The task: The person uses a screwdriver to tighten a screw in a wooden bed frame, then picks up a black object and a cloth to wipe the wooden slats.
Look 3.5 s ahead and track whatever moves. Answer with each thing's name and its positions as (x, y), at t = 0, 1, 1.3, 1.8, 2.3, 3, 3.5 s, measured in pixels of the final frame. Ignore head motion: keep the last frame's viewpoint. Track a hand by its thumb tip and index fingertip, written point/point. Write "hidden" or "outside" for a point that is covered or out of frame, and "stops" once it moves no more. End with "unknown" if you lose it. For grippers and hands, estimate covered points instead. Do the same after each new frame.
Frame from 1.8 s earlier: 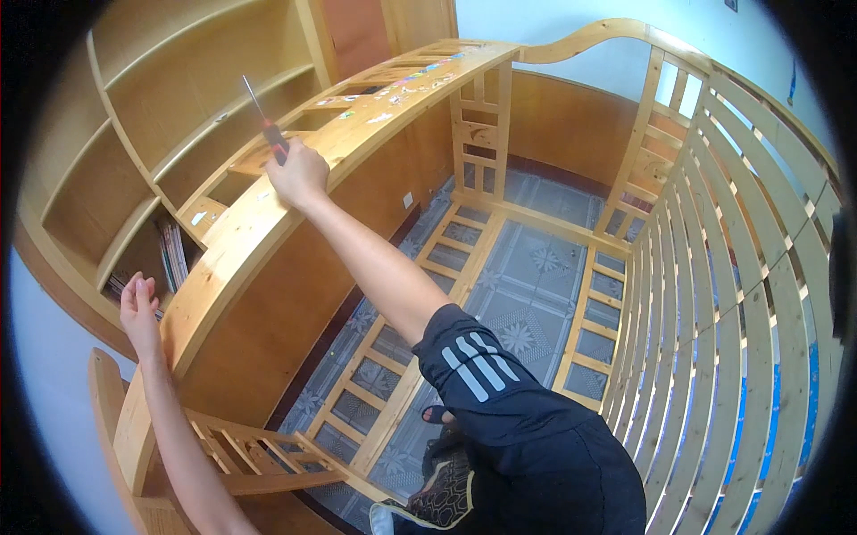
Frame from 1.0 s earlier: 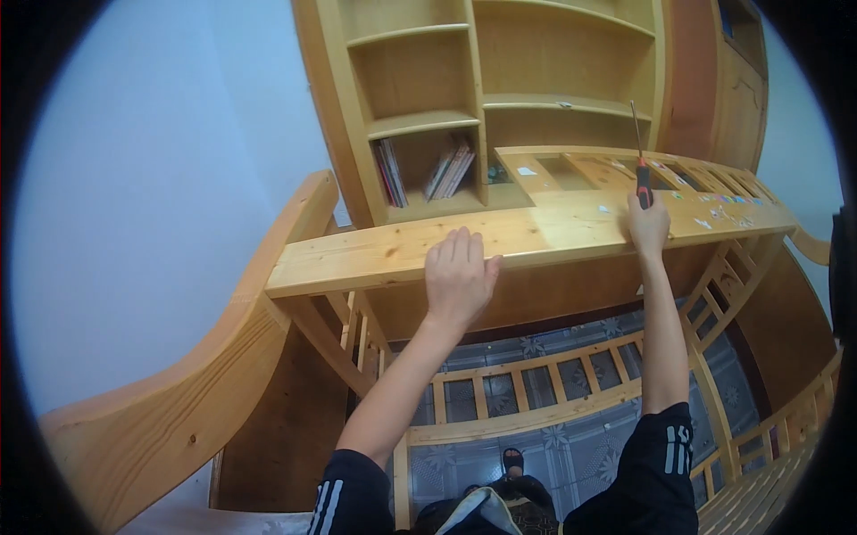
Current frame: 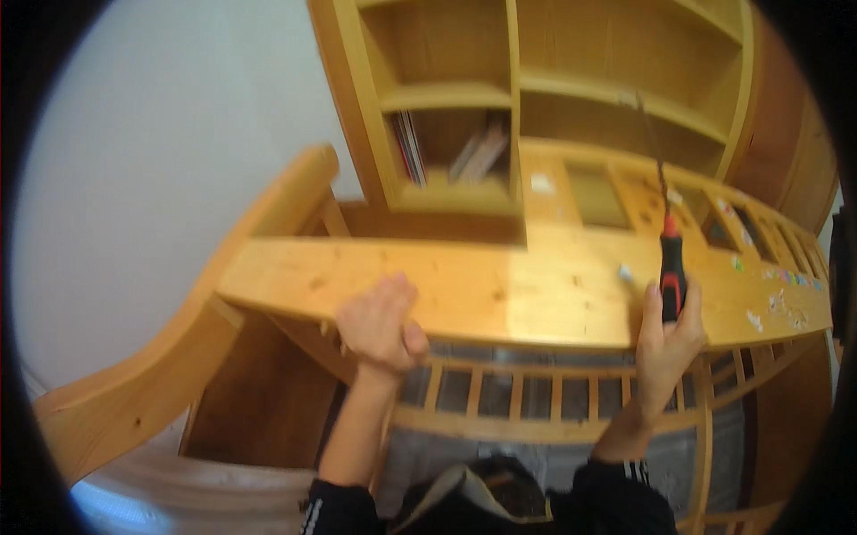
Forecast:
red and black screwdriver: (669, 227) (656, 243) (658, 244) (398, 460) outside outside outside
left hand: (421, 318)/(412, 287) (390, 290)/(400, 276) (398, 304)/(405, 284) (367, 462)/(378, 444) outside unknown
right hand: (662, 290)/(679, 275) (643, 297)/(665, 276) (644, 308)/(665, 284) (440, 479)/(437, 455) outside outside outside

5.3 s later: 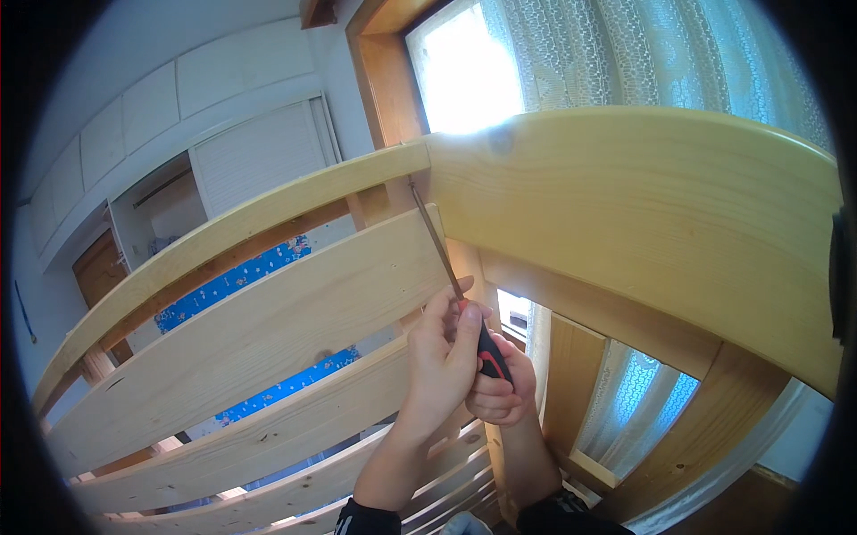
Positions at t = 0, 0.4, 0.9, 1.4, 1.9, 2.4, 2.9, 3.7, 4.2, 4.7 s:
red and black screwdriver: (465, 306) (458, 313) (464, 309) (464, 308) (464, 303) (459, 310) (455, 317) (455, 312) (457, 308) (449, 315)
small metal screw: (410, 181) (410, 182) (411, 183) (419, 181) (414, 182) (418, 186) (408, 196) stops
left hand: (469, 308)/(467, 284) (463, 307)/(465, 286) (465, 302)/(475, 284) (455, 291)/(479, 286) (455, 281)/(477, 292) (464, 309)/(467, 301) (457, 305)/(468, 305) (453, 298)/(472, 309) (458, 294)/(472, 316) (446, 296)/(464, 319)
right hand: (496, 333)/(475, 360) (491, 337)/(464, 362) (499, 340)/(464, 360) (468, 353)/(464, 353) (498, 337)/(467, 364) (478, 347)/(468, 373) (490, 343)/(463, 372) (489, 353)/(466, 373) (494, 355)/(456, 366) (478, 362)/(459, 357)

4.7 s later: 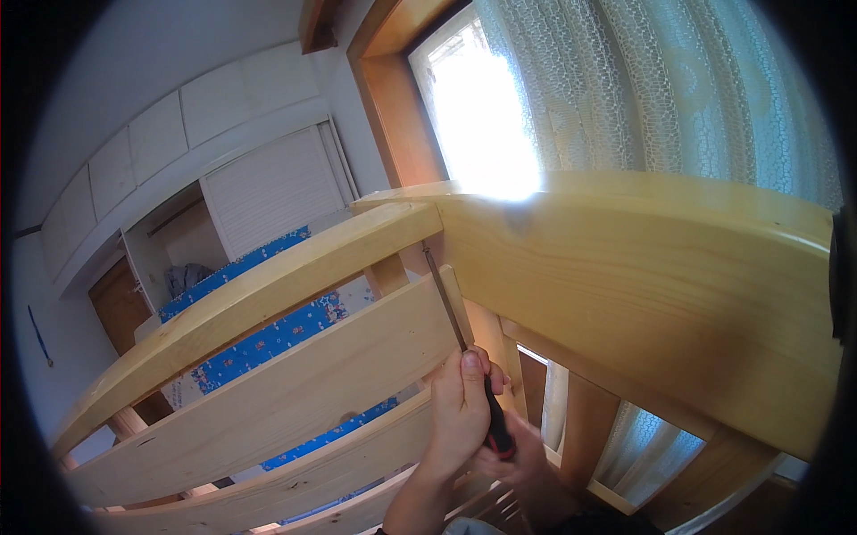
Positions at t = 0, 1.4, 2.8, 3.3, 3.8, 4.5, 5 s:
left hand: (470, 350)/(489, 368) (468, 338)/(488, 350) (474, 344)/(496, 358) stops
right hand: (502, 405)/(483, 401) (514, 401)/(492, 417) (519, 396)/(491, 416) (524, 404)/(486, 421) (506, 401)/(498, 400) (506, 401)/(493, 414) (492, 404)/(484, 400)

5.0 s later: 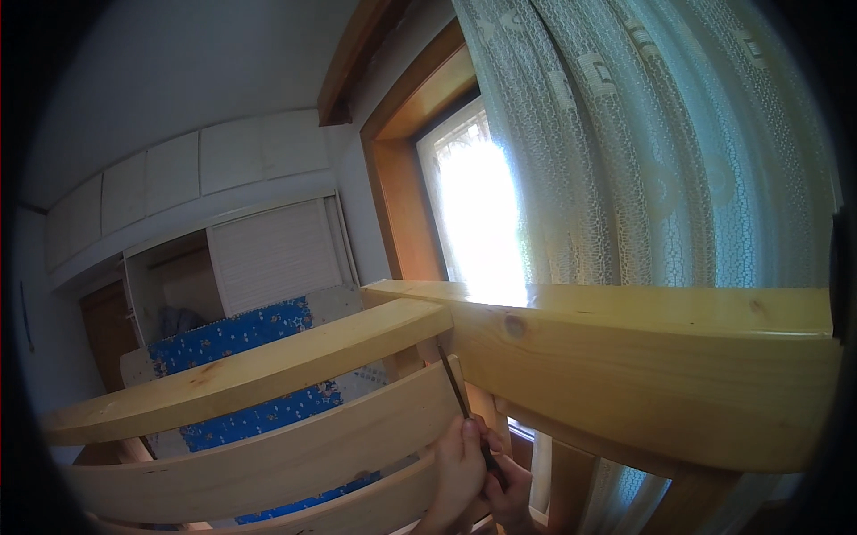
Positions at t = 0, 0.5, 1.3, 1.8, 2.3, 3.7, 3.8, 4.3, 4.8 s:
left hand: (468, 419)/(484, 430) (466, 421)/(482, 431) (464, 418)/(481, 431) (472, 414)/(491, 414) (481, 410)/(498, 416) (410, 338)/(390, 319) (412, 337)/(393, 316) (412, 344)/(395, 316) (418, 348)/(397, 317)
right hand: (482, 471)/(474, 467) (483, 473)/(482, 478) (479, 482)/(489, 461) (503, 473)/(488, 486) (501, 479)/(494, 477) (491, 460)/(466, 481) (488, 463)/(467, 481) (497, 464)/(473, 478) (482, 467)/(489, 468)

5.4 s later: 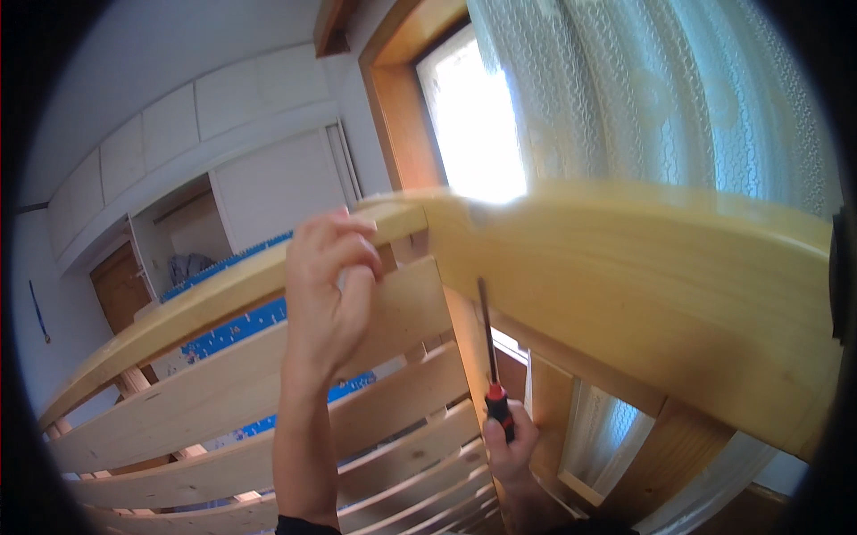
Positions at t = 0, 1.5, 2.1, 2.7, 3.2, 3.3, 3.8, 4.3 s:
red and black screwdriver: (494, 385) (518, 442) (543, 479) (468, 346) (462, 346) stops
left hand: (367, 262)/(365, 251) (401, 207)/(406, 209) (397, 213)/(377, 212) (397, 230)/(388, 216) (399, 229)/(391, 213) (402, 232)/(391, 214) stops
right hand: (486, 423)/(491, 414) (521, 473)/(517, 473) (543, 509)/(540, 505) (490, 382)/(466, 390) (490, 372)/(464, 394) (490, 373)/(465, 396) (479, 378)/(451, 397) (479, 385)/(465, 376)

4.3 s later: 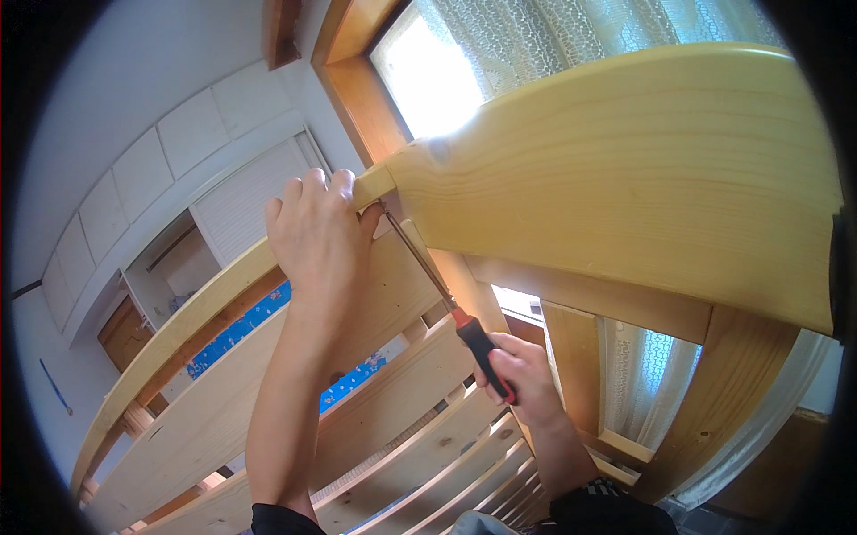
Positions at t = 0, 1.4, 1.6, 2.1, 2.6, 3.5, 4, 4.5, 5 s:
red and black screwdriver: (458, 314) (471, 333) (472, 345) (470, 330) (464, 322) (459, 319) (460, 317) (462, 322) (451, 326)
left hand: (370, 207)/(346, 188) (362, 191)/(362, 174) (358, 205)/(357, 176) (360, 205)/(359, 176) (363, 197)/(364, 175) stops
right hand: (488, 352)/(473, 346) (484, 374)/(493, 340) (489, 383)/(494, 357) (496, 370)/(478, 348) (507, 352)/(472, 349) (502, 346)/(461, 348) (480, 358)/(490, 322) (511, 357)/(460, 351) (474, 376)/(463, 358)

